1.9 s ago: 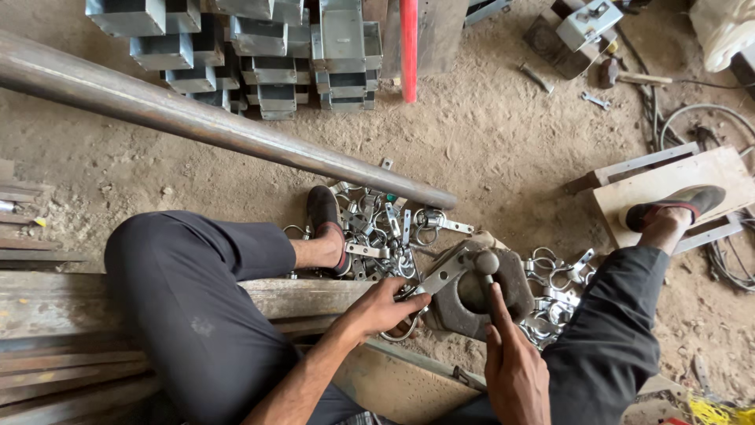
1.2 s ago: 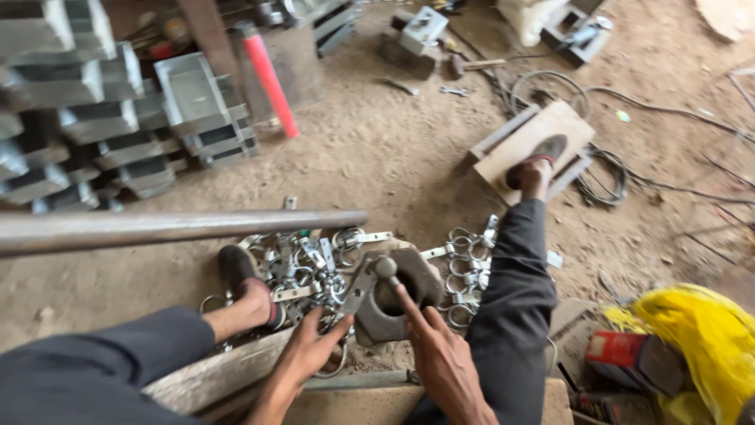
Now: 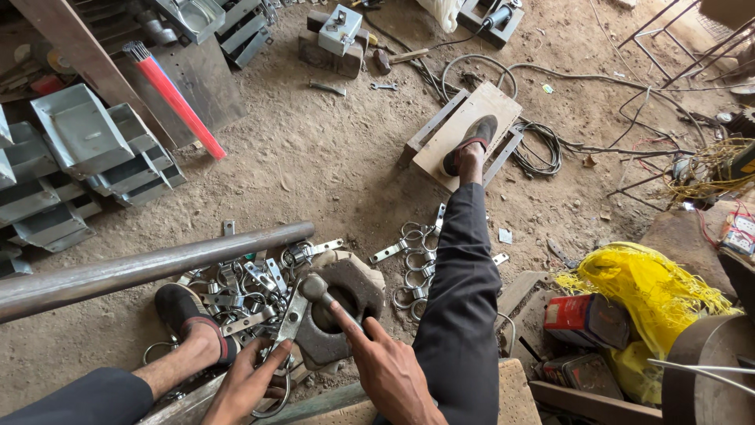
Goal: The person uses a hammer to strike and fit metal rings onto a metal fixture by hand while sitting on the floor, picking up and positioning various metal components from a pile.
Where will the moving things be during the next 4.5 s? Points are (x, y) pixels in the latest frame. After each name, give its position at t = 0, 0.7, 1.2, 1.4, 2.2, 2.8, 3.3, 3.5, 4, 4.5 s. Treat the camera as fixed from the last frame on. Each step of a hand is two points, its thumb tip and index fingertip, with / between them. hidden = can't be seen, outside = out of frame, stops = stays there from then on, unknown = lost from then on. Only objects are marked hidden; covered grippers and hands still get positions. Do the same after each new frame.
steel hammer with metal handle: (332, 306) (335, 305) (343, 322) (326, 318) (326, 312) (331, 308) (329, 311) (330, 312) (331, 315) (353, 317)
shiny metal ring clamp with two-hole strap: (282, 341) (289, 341) (294, 343) (295, 345) (298, 342) (304, 341) (310, 336) (308, 338) stops
left hand: (285, 343)/(280, 350) (288, 351)/(289, 349) (293, 346)/(297, 350) (297, 348)/(305, 349) (321, 369)/(273, 336) (322, 378)/(279, 330) (327, 375)/(284, 334) (321, 376)/(282, 335) (321, 379)/(283, 343) (313, 380)/(278, 339)
right hand: (356, 346)/(338, 299) (355, 343)/(342, 301) (359, 352)/(344, 313) (356, 358)/(335, 312) (362, 354)/(340, 308) (361, 351)/(340, 309) (349, 345)/(330, 307) (349, 347)/(333, 308) (349, 350)/(335, 309) (377, 361)/(392, 352)

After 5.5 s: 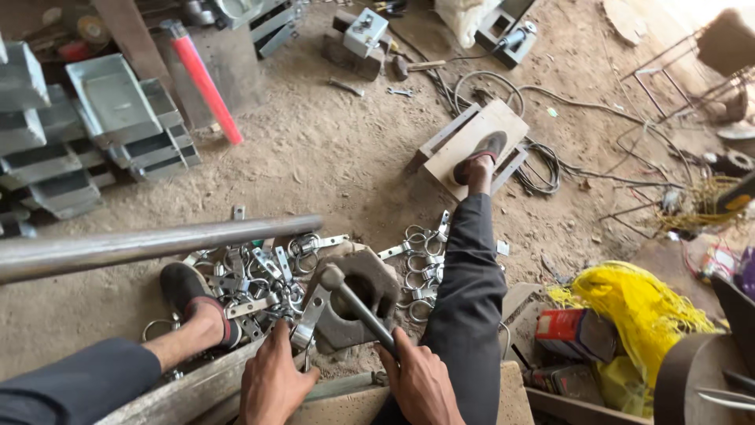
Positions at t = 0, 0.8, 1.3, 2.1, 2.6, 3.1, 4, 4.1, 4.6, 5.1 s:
steel hammer with metal handle: (355, 305) (354, 304) (369, 295) (385, 296) (381, 306) (387, 301) (385, 300) (386, 300) (369, 320) (357, 320)
right hand: (382, 353)/(394, 335) (380, 344)/(393, 350) (391, 334)/(408, 353) (412, 325)/(424, 325) (403, 334)/(420, 334) (407, 327)/(424, 324) (405, 327)/(423, 325) (405, 327)/(424, 325) (403, 353)/(419, 345) (412, 361)/(390, 329)

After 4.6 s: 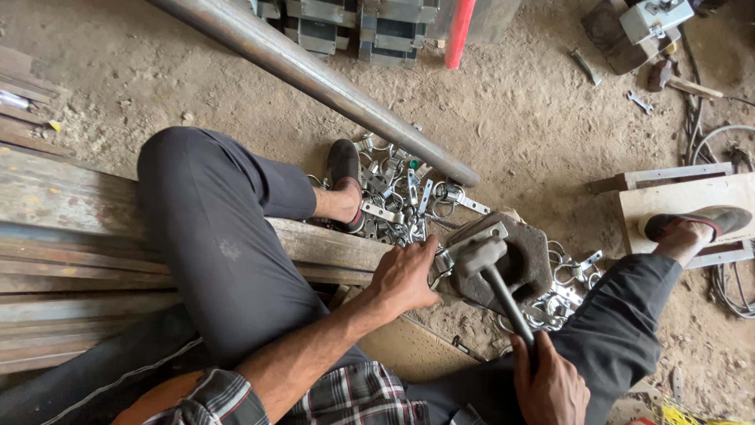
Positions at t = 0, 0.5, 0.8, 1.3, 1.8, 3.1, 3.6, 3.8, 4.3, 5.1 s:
steel hammer with metal handle: (499, 288) (495, 280) (533, 279) (497, 273) (547, 305) (557, 274) (547, 280) (560, 286) (516, 263) (509, 270)
left hand: (430, 296)/(427, 238) (430, 298)/(428, 236) (425, 294)/(425, 236) (429, 288)/(427, 231) (427, 294)/(424, 233) (429, 286)/(416, 238) (435, 301)/(417, 256) (432, 301)/(414, 260) (433, 302)/(421, 238) (426, 295)/(423, 237)
right hand: (517, 338)/(532, 343) (524, 351)/(525, 311) (546, 341)/(552, 309) (514, 337)/(517, 298) (547, 348)/(555, 324) (553, 337)/(570, 308) (555, 336)/(565, 311) (576, 335)/(583, 308) (535, 331)/(535, 297) (523, 336)/(529, 298)

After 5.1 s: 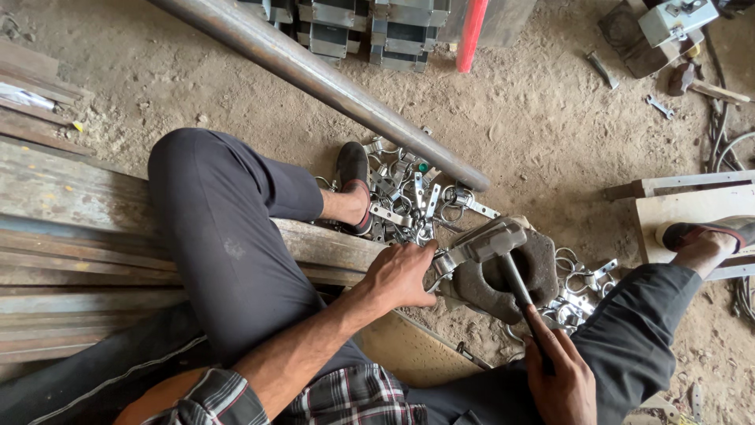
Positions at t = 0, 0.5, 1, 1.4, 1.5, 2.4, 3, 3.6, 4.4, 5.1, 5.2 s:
steel hammer with metal handle: (513, 276) (513, 277) (513, 277) (514, 277) (515, 276) (527, 284) (495, 289) stops
right hand: (527, 344)/(533, 305) (526, 341)/(531, 304) (525, 343)/(532, 304) (524, 342)/(531, 301) (526, 344)/(547, 301) (534, 341)/(534, 328) (505, 352)/(522, 337) (513, 353)/(513, 336) (505, 354)/(513, 336) (508, 348)/(522, 332) (500, 352)/(513, 334)

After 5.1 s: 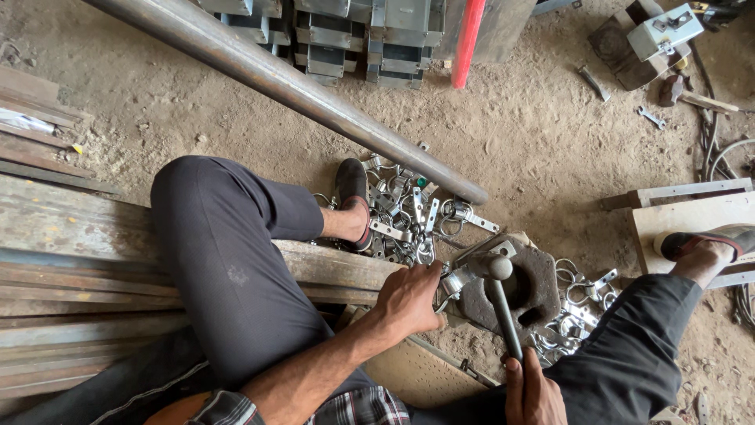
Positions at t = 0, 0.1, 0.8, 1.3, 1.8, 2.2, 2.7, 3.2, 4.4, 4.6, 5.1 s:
steel hammer with metal handle: (501, 306) (501, 306) (501, 304) (501, 303) (502, 303) (499, 303) (498, 302) (497, 303) (528, 295) (592, 310) (512, 300)
right hand: (511, 367)/(525, 349) (504, 371)/(517, 352) (505, 369)/(519, 352) (513, 362)/(513, 352) (512, 363)/(517, 350) (510, 362)/(523, 343) (510, 360)/(519, 346) (508, 360)/(520, 341) (531, 349)/(517, 357) (570, 364)/(553, 370) (517, 353)/(533, 344)

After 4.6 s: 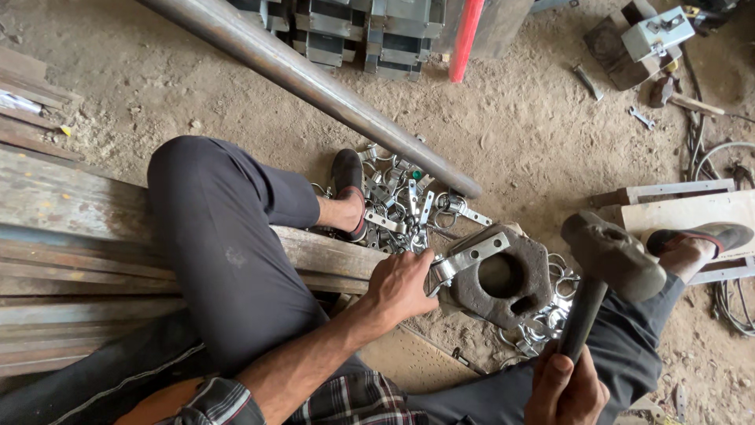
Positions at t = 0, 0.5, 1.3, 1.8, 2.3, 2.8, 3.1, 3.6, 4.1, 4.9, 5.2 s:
steel hammer with metal handle: (589, 301) (508, 292) (557, 307) (593, 330) (509, 284) (519, 287) (504, 288) stops
right hand: (565, 353)/(547, 359) (511, 344)/(527, 336) (547, 358)/(525, 367) (566, 374)/(548, 369) (507, 334)/(526, 331) (521, 344)/(536, 349) (513, 342)/(528, 352) stops

